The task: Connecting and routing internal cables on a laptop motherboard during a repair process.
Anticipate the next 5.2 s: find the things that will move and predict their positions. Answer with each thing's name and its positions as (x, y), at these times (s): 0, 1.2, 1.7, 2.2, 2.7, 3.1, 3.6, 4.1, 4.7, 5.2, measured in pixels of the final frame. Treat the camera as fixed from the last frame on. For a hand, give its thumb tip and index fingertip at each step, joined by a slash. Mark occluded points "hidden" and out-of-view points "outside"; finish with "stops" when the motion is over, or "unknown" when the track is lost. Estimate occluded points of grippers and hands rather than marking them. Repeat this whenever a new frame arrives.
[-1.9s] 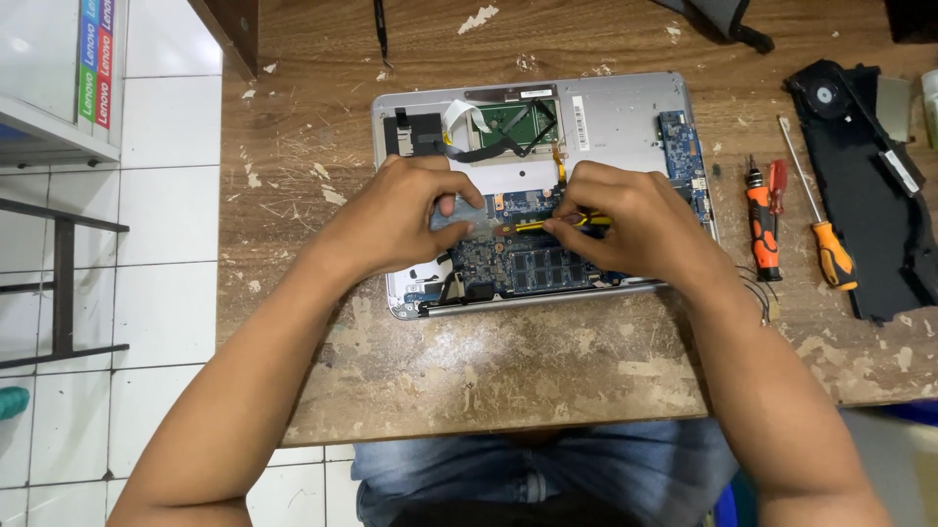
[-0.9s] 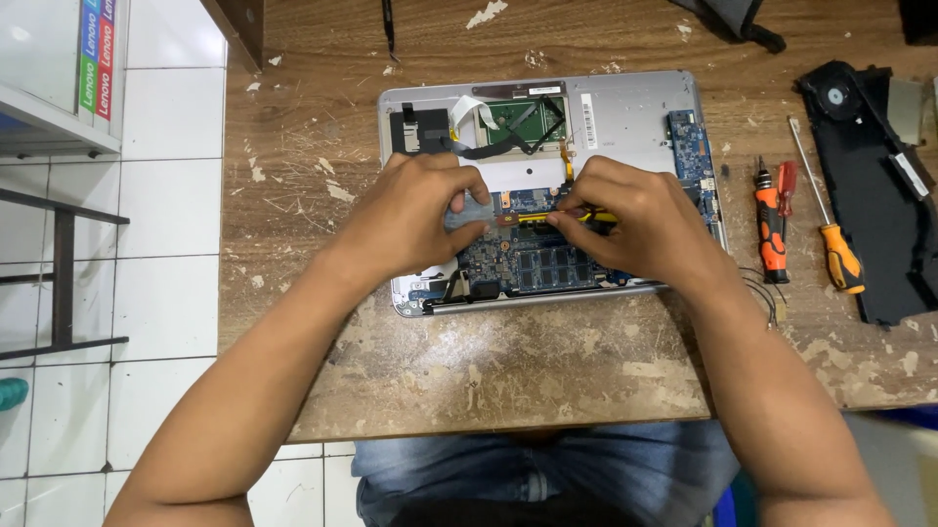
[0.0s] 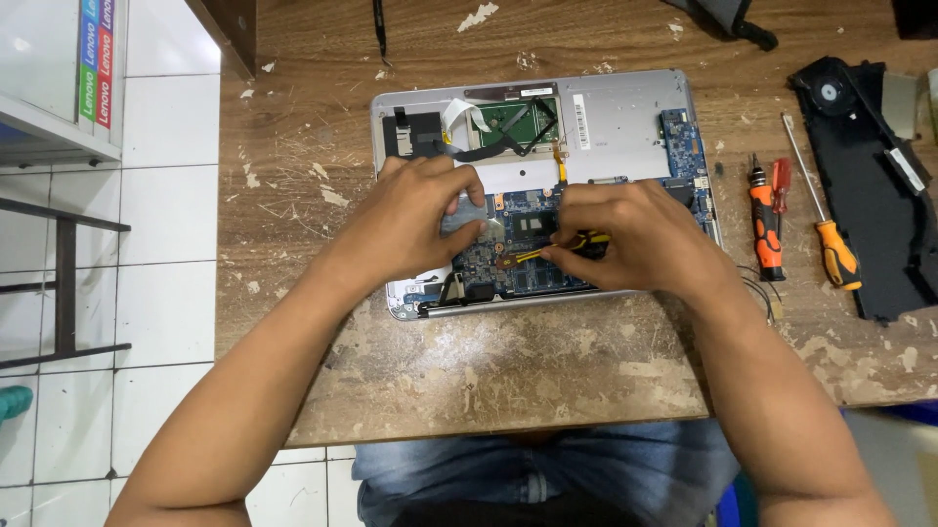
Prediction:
yellow and red toothbrush: (576, 244) (546, 241) (548, 247) (563, 237) (558, 245) (550, 256) (545, 275) (543, 266) (470, 296) (477, 290)
left hand: (471, 233)/(472, 214) (465, 230)/(470, 213) (475, 238)/(473, 217) (478, 234)/(475, 208) (482, 244)/(478, 212) (485, 246)/(477, 211) (490, 247)/(486, 231) (496, 252)/(490, 230) (490, 246)/(491, 230) (487, 244)/(485, 226)
right hand: (552, 255)/(563, 255) (527, 244)/(527, 247) (526, 253)/(527, 250) (537, 239)/(545, 237) (532, 246)/(543, 246) (524, 256)/(534, 257) (518, 278)/(540, 279) (517, 273)/(549, 265) (467, 303)/(466, 296) (475, 290)/(478, 302)

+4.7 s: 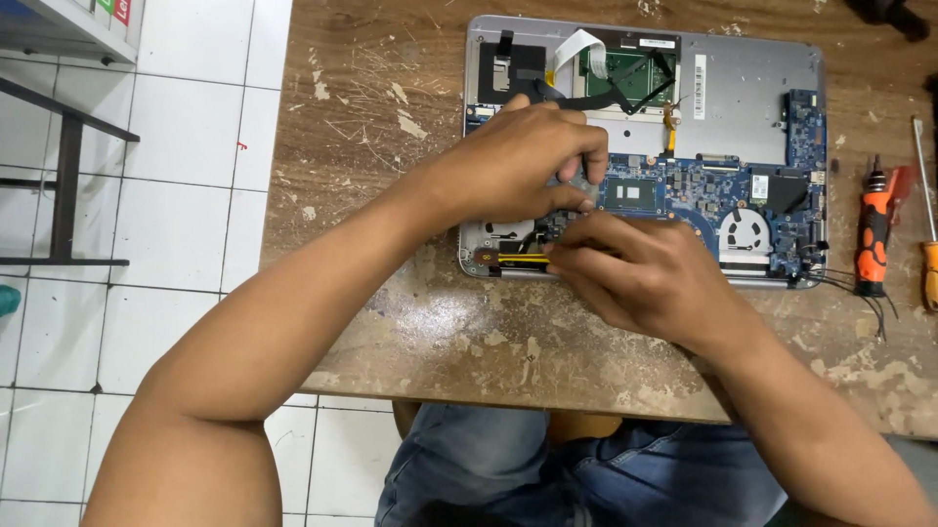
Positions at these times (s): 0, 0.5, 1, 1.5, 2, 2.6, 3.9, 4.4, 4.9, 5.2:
yellow and red toothbrush: (561, 259) (569, 254) (573, 252) (664, 228) (646, 250) (649, 239) (637, 251) (663, 237) (689, 221) (683, 247)
left hand: (582, 209)/(588, 190) (582, 205)/(584, 185) (585, 207)/(587, 186) (594, 214)/(592, 188) (589, 217)/(590, 189) (543, 243)/(595, 192) (538, 226)/(590, 191) (534, 228)/(591, 194) (566, 239)/(595, 194) (565, 239)/(589, 195)
right hand: (556, 266)/(558, 258) (566, 253)/(567, 267) (570, 253)/(571, 264) (646, 232)/(673, 226) (630, 259)/(641, 259) (636, 247)/(642, 237) (626, 256)/(634, 259) (644, 242)/(665, 240) (682, 229)/(698, 231) (673, 250)/(685, 262)

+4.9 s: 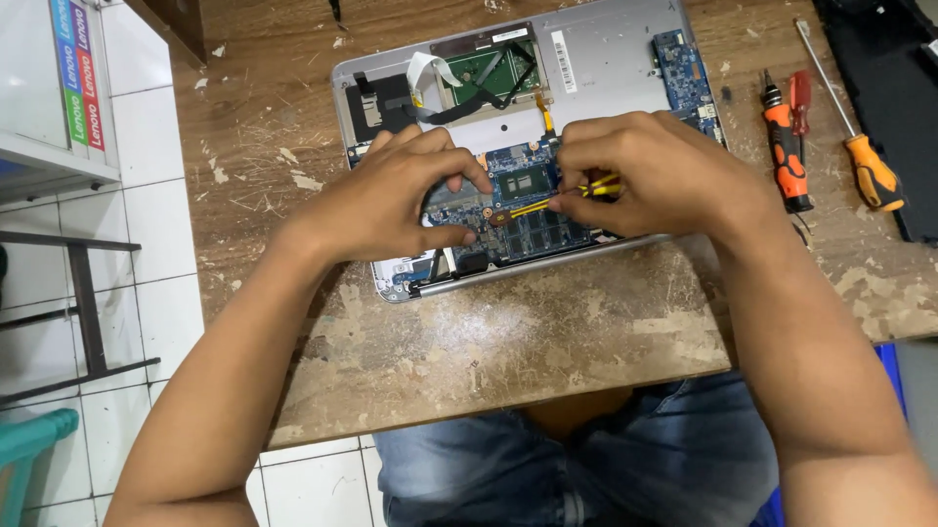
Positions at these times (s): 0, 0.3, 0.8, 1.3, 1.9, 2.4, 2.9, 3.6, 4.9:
yellow and red toothbrush: (572, 196) (577, 221) (575, 238) (564, 206) (556, 191) (566, 193) (548, 240) (544, 300) (544, 291)
left hand: (466, 246)/(480, 196) (466, 245)/(475, 198) (466, 239)/(475, 198) (466, 241)/(475, 199) (462, 237)/(472, 219) (466, 238)/(466, 228) (454, 240)/(444, 232) (462, 244)/(444, 229) (478, 236)/(447, 225)
right hand: (569, 205)/(582, 203) (571, 227)/(583, 235) (564, 242)/(571, 251) (549, 217)/(561, 220) (541, 205)/(554, 206) (552, 205)/(562, 205) (530, 244)/(547, 254) (516, 290)/(538, 290) (520, 282)/(540, 280)

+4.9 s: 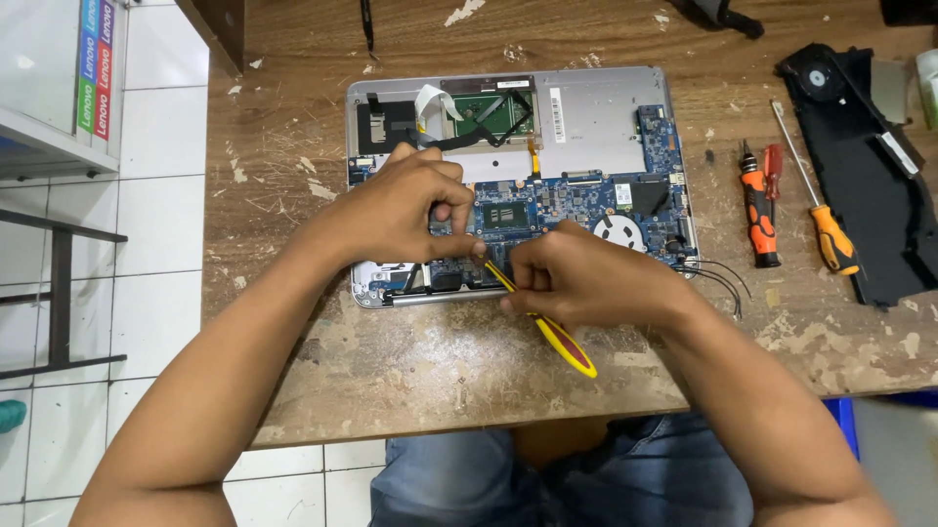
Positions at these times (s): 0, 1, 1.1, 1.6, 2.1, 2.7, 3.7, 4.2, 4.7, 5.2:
yellow and red toothbrush: (536, 313) (553, 297) (556, 296) (556, 250) (555, 260) (569, 256) (574, 258) (597, 250) (585, 256) (556, 250)
left hand: (479, 257)/(451, 243) (485, 251)/(451, 239) (485, 250)/(451, 239) (483, 246)/(449, 238) (483, 245)/(449, 236) (472, 285)/(451, 242) (476, 292)/(455, 246) (482, 278)/(453, 246) (481, 270)/(454, 244) (472, 260)/(455, 245)
right hand: (515, 303)/(533, 303) (525, 291)/(536, 299) (530, 294)/(537, 302) (542, 258)/(539, 263) (547, 273)/(540, 274) (559, 268)/(556, 268) (556, 273)/(565, 265) (585, 268)/(592, 262) (571, 274)/(583, 266) (539, 267)/(544, 257)

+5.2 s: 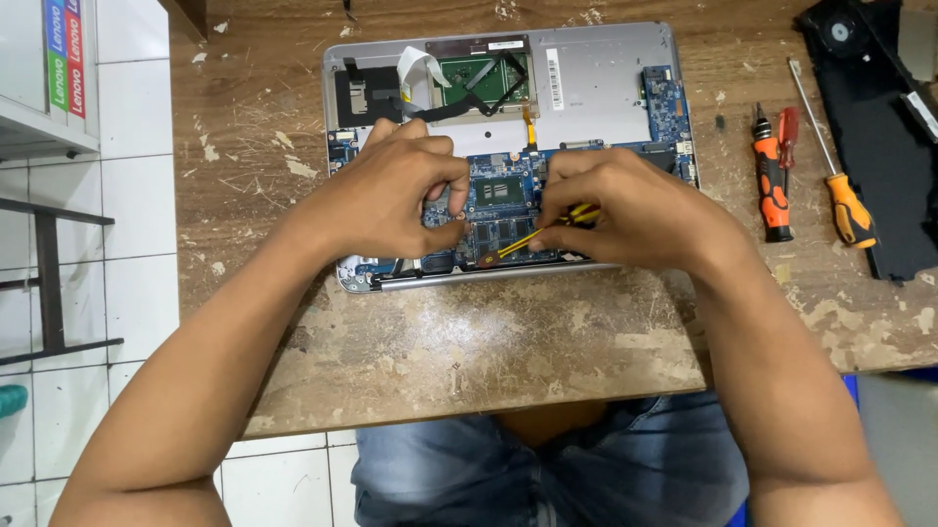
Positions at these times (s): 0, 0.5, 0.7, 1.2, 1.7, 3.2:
yellow and red toothbrush: (554, 228) (545, 212) (547, 222) (553, 276) (541, 313) (546, 209)
left hand: (466, 241)/(447, 224) (457, 236)/(442, 226) (453, 234)/(442, 226) (450, 235)/(440, 226) (439, 231)/(442, 224) (451, 220)/(449, 215)
right hand: (536, 247)/(542, 236) (519, 223)/(538, 220) (524, 232)/(536, 238) (515, 280)/(563, 280) (509, 302)/(537, 312) (528, 212)/(527, 217)

